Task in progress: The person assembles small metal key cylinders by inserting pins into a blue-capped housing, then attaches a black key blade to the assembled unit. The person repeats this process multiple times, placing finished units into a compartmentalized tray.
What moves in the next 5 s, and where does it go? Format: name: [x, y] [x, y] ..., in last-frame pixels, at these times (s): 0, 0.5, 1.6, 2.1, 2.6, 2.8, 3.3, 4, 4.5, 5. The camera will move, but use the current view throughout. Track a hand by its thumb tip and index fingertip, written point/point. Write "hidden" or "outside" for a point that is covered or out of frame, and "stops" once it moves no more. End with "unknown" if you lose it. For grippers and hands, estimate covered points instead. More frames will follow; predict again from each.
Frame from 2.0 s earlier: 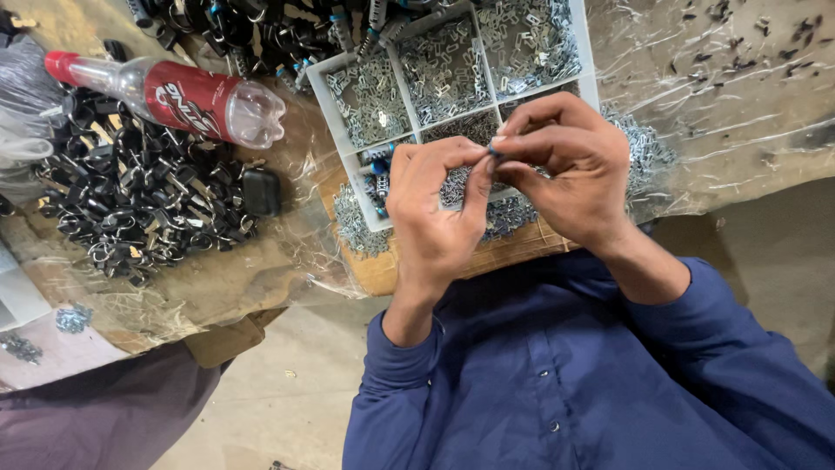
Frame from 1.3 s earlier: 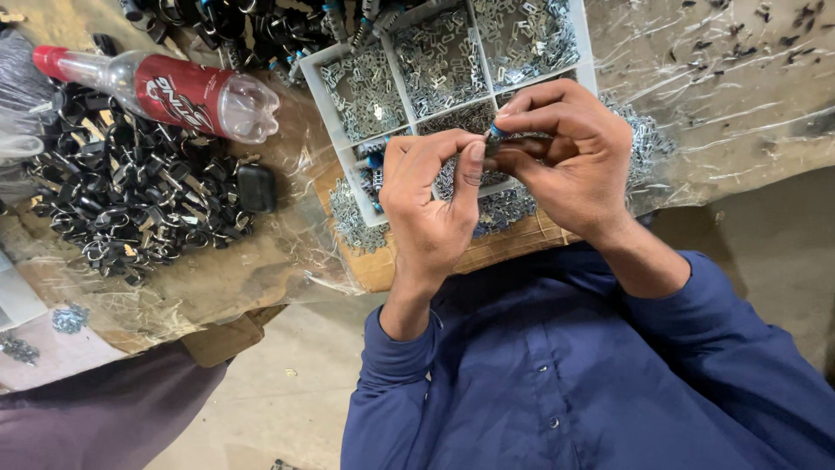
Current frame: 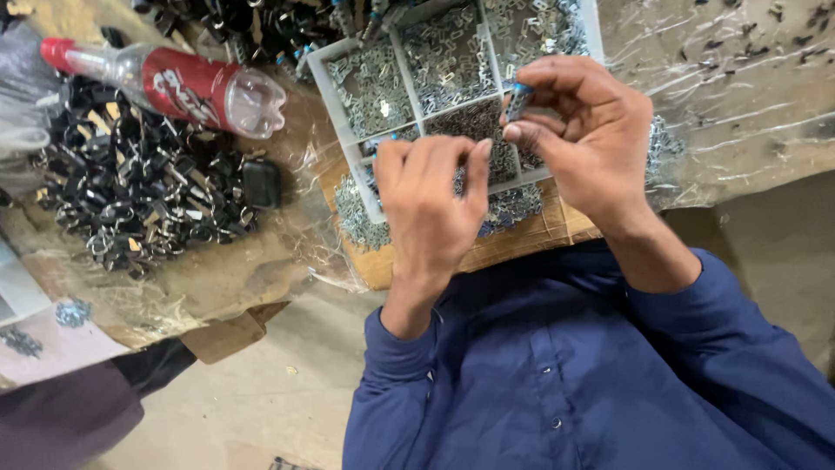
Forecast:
blue-capped metal lock cylinder: [515, 103] [506, 135] [501, 150] [715, 264] [689, 263] [702, 256] [723, 190] [542, 291] [457, 296] [464, 284]
pair of black-headed keys on a ring: hidden hidden hidden hidden hidden [541, 303] [671, 211] [611, 203] stops
left hand: [487, 145]/[469, 147] [492, 146]/[484, 138] [463, 145]/[461, 133] unknown
right hand: [511, 119]/[522, 76] [500, 143]/[519, 124] [510, 152]/[510, 126] [705, 281]/[735, 253] [688, 278]/[709, 254] [697, 264]/[720, 241] [710, 206]/[753, 181] [541, 303]/[543, 276] [461, 309]/[455, 288] [467, 296]/[461, 270]

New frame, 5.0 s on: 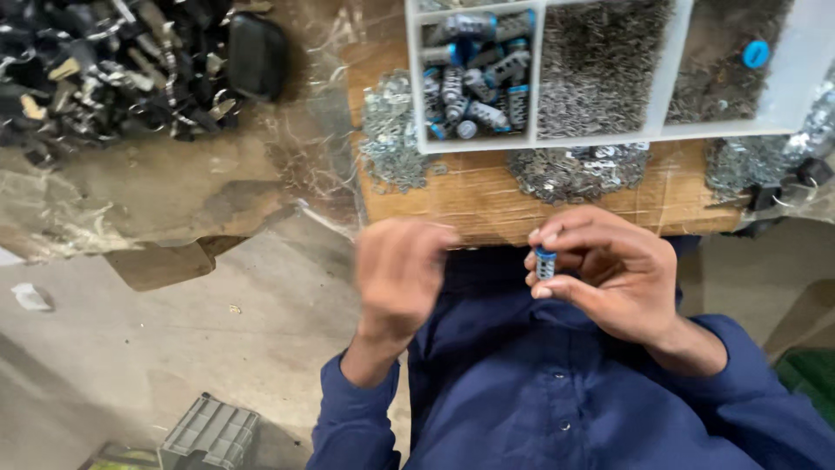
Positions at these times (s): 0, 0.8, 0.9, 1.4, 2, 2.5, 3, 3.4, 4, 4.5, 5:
blue-capped metal lock cylinder: [545, 264] [523, 281] [519, 302] [571, 276] [592, 273] [608, 282] [600, 271] [574, 289] [605, 283] [611, 283] [661, 290]
left hand: [439, 235]/[442, 230] [497, 293]/[515, 284] [496, 309]/[501, 297] [474, 247]/[465, 209] [593, 275]/[612, 268] [586, 269]/[596, 245] [508, 261]/[524, 254] [565, 308]/[588, 299] [506, 276]/[521, 270] [588, 291]/[601, 287] [669, 284]/[691, 252]
right hand: [543, 281]/[547, 244] [531, 296]/[522, 264] [526, 315]/[516, 287] [568, 299]/[570, 257] [588, 289]/[599, 253] [606, 303]/[613, 266] [594, 289]/[604, 250] [581, 307]/[579, 278] [602, 304]/[610, 265] [607, 306]/[617, 265] [660, 315]/[674, 279]

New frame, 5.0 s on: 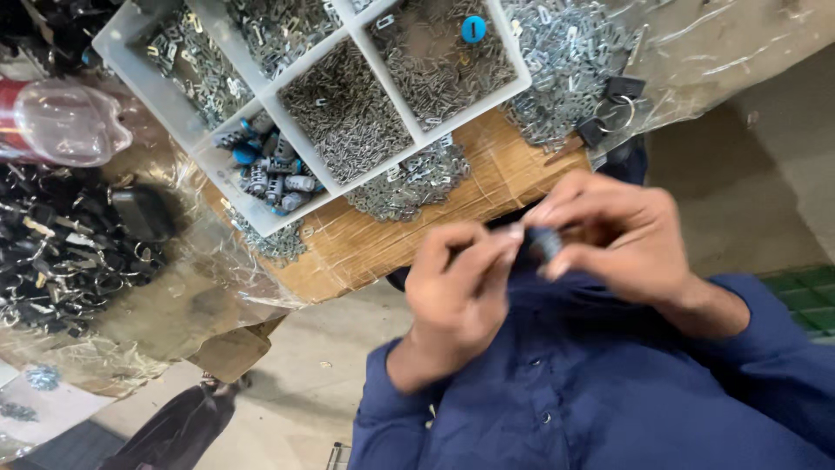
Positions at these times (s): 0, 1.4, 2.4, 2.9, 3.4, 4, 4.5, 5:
blue-capped metal lock cylinder: [544, 244] [614, 229] [600, 245] [499, 257] outside hidden hidden hidden
pair of black-headed keys on a ring: [611, 111] [611, 111] [611, 111] [423, 304] outside hidden hidden hidden
blue-capped metal lock cylinder: hidden hidden hidden hidden hidden [304, 67] [366, 83] [346, 90]
left hand: [525, 244]/[518, 212] [535, 186]/[517, 134] [579, 254]/[575, 204] [447, 287]/[416, 282] [291, 380]/[283, 383] [281, 182]/[262, 155] [315, 110]/[300, 106] [312, 103]/[295, 90]
right hand: [556, 267]/[548, 230] [606, 244]/[612, 199] [627, 263]/[613, 226] [521, 253]/[504, 239] [383, 328]/[350, 283] [322, 66]/[272, 57] [382, 102]/[351, 51] [361, 111]/[340, 69]

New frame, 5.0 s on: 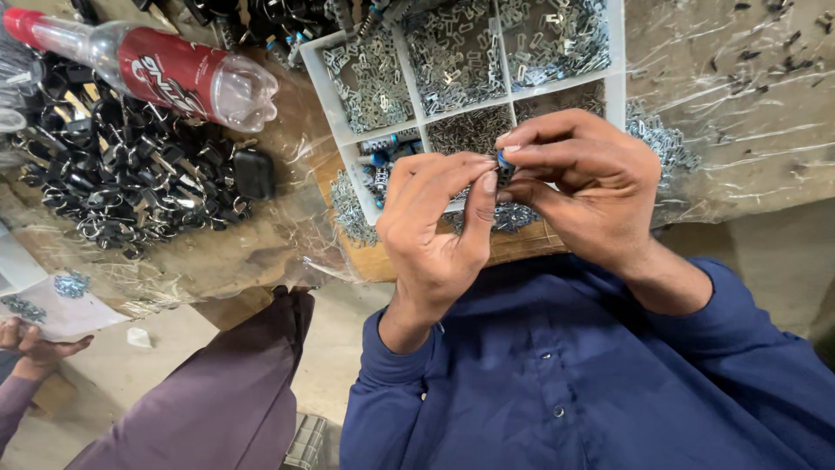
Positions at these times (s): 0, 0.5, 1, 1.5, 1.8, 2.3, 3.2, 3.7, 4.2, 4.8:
blue-capped metal lock cylinder: [505, 164] [515, 144] [505, 157] [497, 172] [522, 144] [512, 160] [505, 164] [519, 145] [511, 156] [514, 196]
left hand: [490, 174]/[485, 165] [483, 170]/[474, 150] [487, 175]/[473, 171] [484, 184]/[467, 188] [489, 166]/[482, 159] [492, 162]/[483, 154] [501, 180]/[489, 173] [501, 168]/[495, 157] [493, 175]/[487, 159] [499, 200]/[487, 190]
right hand: [506, 179]/[512, 153] [511, 164]/[514, 124] [510, 169]/[517, 137] [508, 176]/[505, 154] [522, 168]/[525, 124] [511, 173]/[523, 144] [513, 175]/[514, 159] [528, 163]/[536, 124] [514, 166]/[523, 145] [511, 201]/[531, 185]

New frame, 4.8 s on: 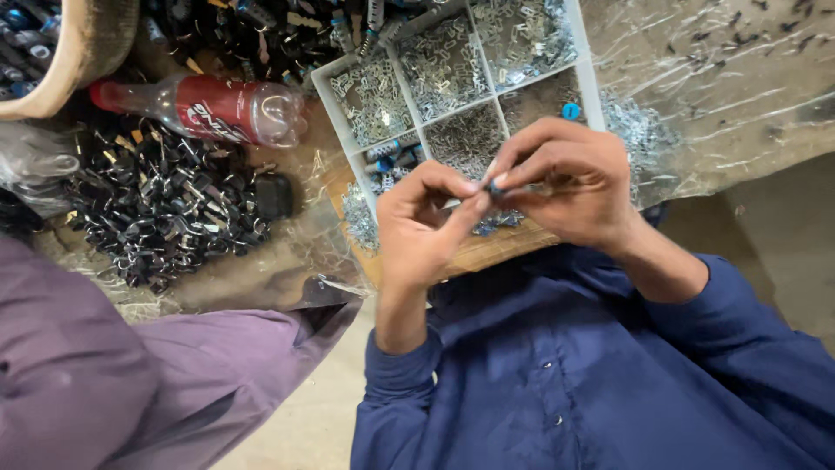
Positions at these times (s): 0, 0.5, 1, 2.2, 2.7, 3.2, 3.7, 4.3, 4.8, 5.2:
blue-capped metal lock cylinder: [494, 191] [653, 251] [679, 293] [585, 291] [542, 302] [526, 293] [519, 300] [517, 305] [522, 298] [510, 312]
left hand: [483, 197]/[471, 188] [625, 233]/[633, 208] [767, 100]/[770, 97] [481, 288]/[482, 276] [484, 287]/[488, 280] [477, 306]/[473, 301] [502, 300]/[497, 295] [493, 302]/[488, 296] [466, 306]/[462, 305] [498, 323]/[501, 314]
right hand: [493, 196]/[507, 179] [643, 270]/[662, 234] [673, 312]/[697, 283] [583, 306]/[591, 281] [542, 313]/[545, 293] [527, 307]/[525, 279] [522, 313]/[516, 285] [519, 314]/[512, 287] [525, 310]/[521, 281] [518, 327]/[510, 299]

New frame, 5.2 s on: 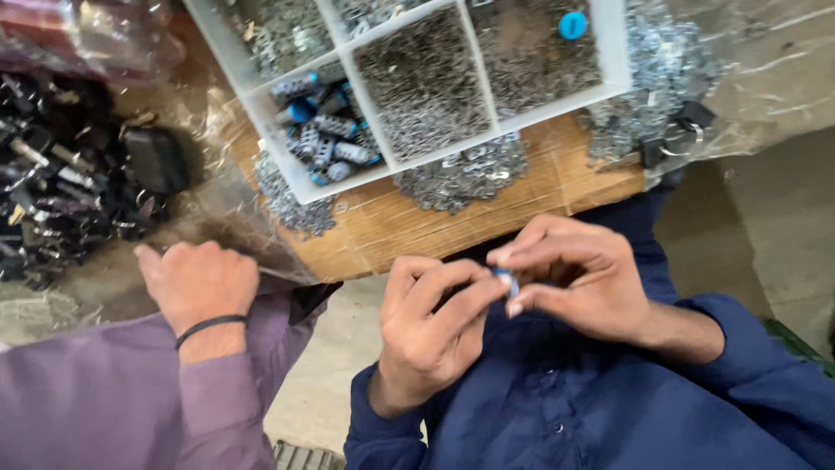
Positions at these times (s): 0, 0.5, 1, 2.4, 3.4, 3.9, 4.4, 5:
blue-capped metal lock cylinder: [506, 282] [505, 306] [551, 277] [510, 259] [500, 255] [498, 267] [518, 266] [521, 284]
left hand: [491, 298]/[495, 288] [476, 322]/[485, 310] [463, 248]/[467, 230] [435, 254]/[398, 229] [452, 279]/[443, 280] [483, 280]/[479, 275] [427, 247]/[394, 223] [439, 265]/[406, 230]
right hand: [515, 300]/[507, 266] [513, 323]/[497, 289] [548, 296]/[543, 257] [513, 277]/[499, 244] [508, 269]/[495, 234] [511, 276]/[498, 245] [520, 280]/[504, 246] [529, 295]/[515, 264]

